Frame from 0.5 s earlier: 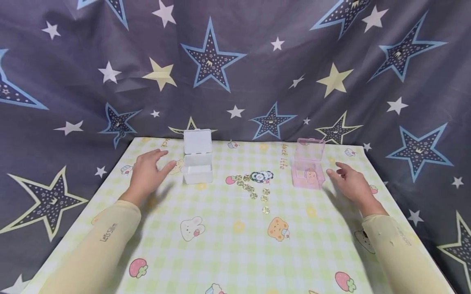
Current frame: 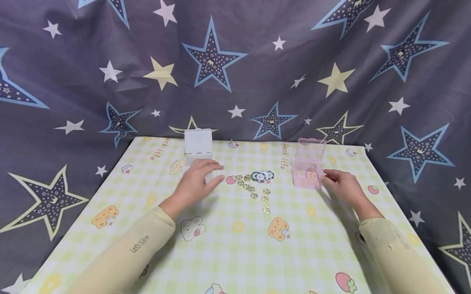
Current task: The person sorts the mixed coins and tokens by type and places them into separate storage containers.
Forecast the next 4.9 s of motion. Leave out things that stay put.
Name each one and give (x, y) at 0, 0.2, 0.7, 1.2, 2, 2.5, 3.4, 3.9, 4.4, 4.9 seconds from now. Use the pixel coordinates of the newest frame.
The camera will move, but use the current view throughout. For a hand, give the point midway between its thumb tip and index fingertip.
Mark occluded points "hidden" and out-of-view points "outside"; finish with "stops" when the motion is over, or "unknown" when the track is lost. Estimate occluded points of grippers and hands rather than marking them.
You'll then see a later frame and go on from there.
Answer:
black-rimmed white poker chip: (269, 175) (269, 175) (269, 175) (270, 175) (260, 191) (262, 194) (262, 198) (265, 199) (267, 198) (270, 182)
left hand: (218, 172) (240, 180) (258, 177) (259, 180) (254, 190) (257, 195) (257, 198) (257, 199) (259, 196) (263, 180)

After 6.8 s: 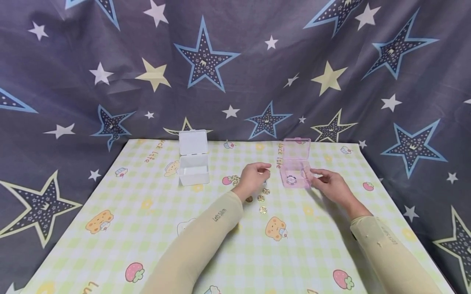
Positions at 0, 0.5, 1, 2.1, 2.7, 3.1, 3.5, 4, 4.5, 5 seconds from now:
pale blue and white poker chip: (260, 175) (260, 175) (261, 176) (261, 177) (262, 178) (262, 179) (264, 179) (266, 179) (269, 174) (271, 173)
left hand: (263, 169) (258, 173) (257, 174) (256, 177) (256, 179) (257, 177) (257, 176) (260, 174) (261, 171) (263, 169)

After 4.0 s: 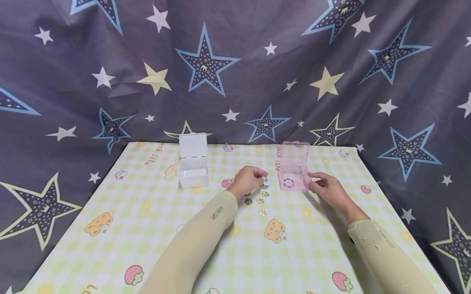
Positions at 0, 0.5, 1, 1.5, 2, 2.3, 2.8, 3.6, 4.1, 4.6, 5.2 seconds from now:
pale blue and white poker chip: (266, 181) (268, 176) (271, 175) (275, 175) (279, 175) (281, 176) (284, 177) (284, 176) (284, 178) (285, 179) (288, 183)
left hand: (260, 177) (260, 173) (262, 172) (267, 172) (271, 172) (272, 173) (275, 174) (275, 173) (276, 175) (276, 174) (257, 166)

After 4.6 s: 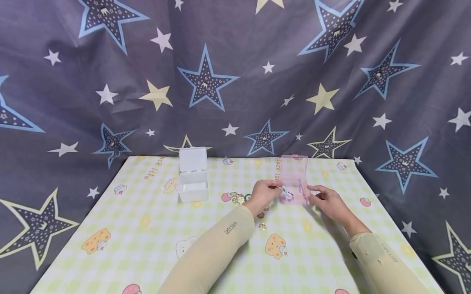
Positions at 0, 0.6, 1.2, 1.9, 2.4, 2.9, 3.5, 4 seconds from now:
left hand: (276, 186) (256, 178) (255, 187) (261, 187) (260, 191) stops

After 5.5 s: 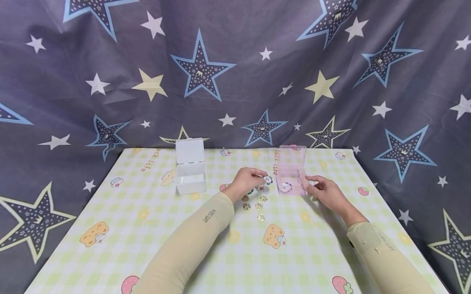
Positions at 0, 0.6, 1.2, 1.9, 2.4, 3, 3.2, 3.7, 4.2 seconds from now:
dark blue-rimmed white poker chip: (268, 180) (273, 181) (278, 182) (281, 183) (283, 184) stops
left hand: (260, 178) (266, 179) (270, 180) (274, 181) (275, 181) (276, 180) (276, 180) (275, 179) (260, 177)

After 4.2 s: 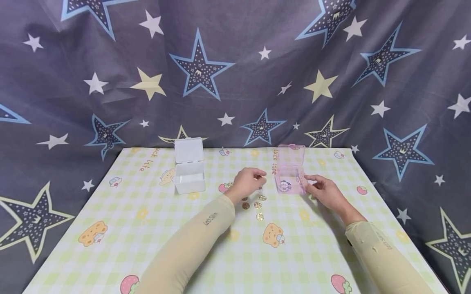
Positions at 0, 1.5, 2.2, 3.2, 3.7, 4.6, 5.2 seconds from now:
green-rimmed poker chip: hidden (247, 187) (248, 188) (250, 189) (252, 183) (255, 177) (261, 176)
left hand: (259, 176) (242, 186) (242, 185) (244, 185) (245, 180) (248, 175) (252, 174)

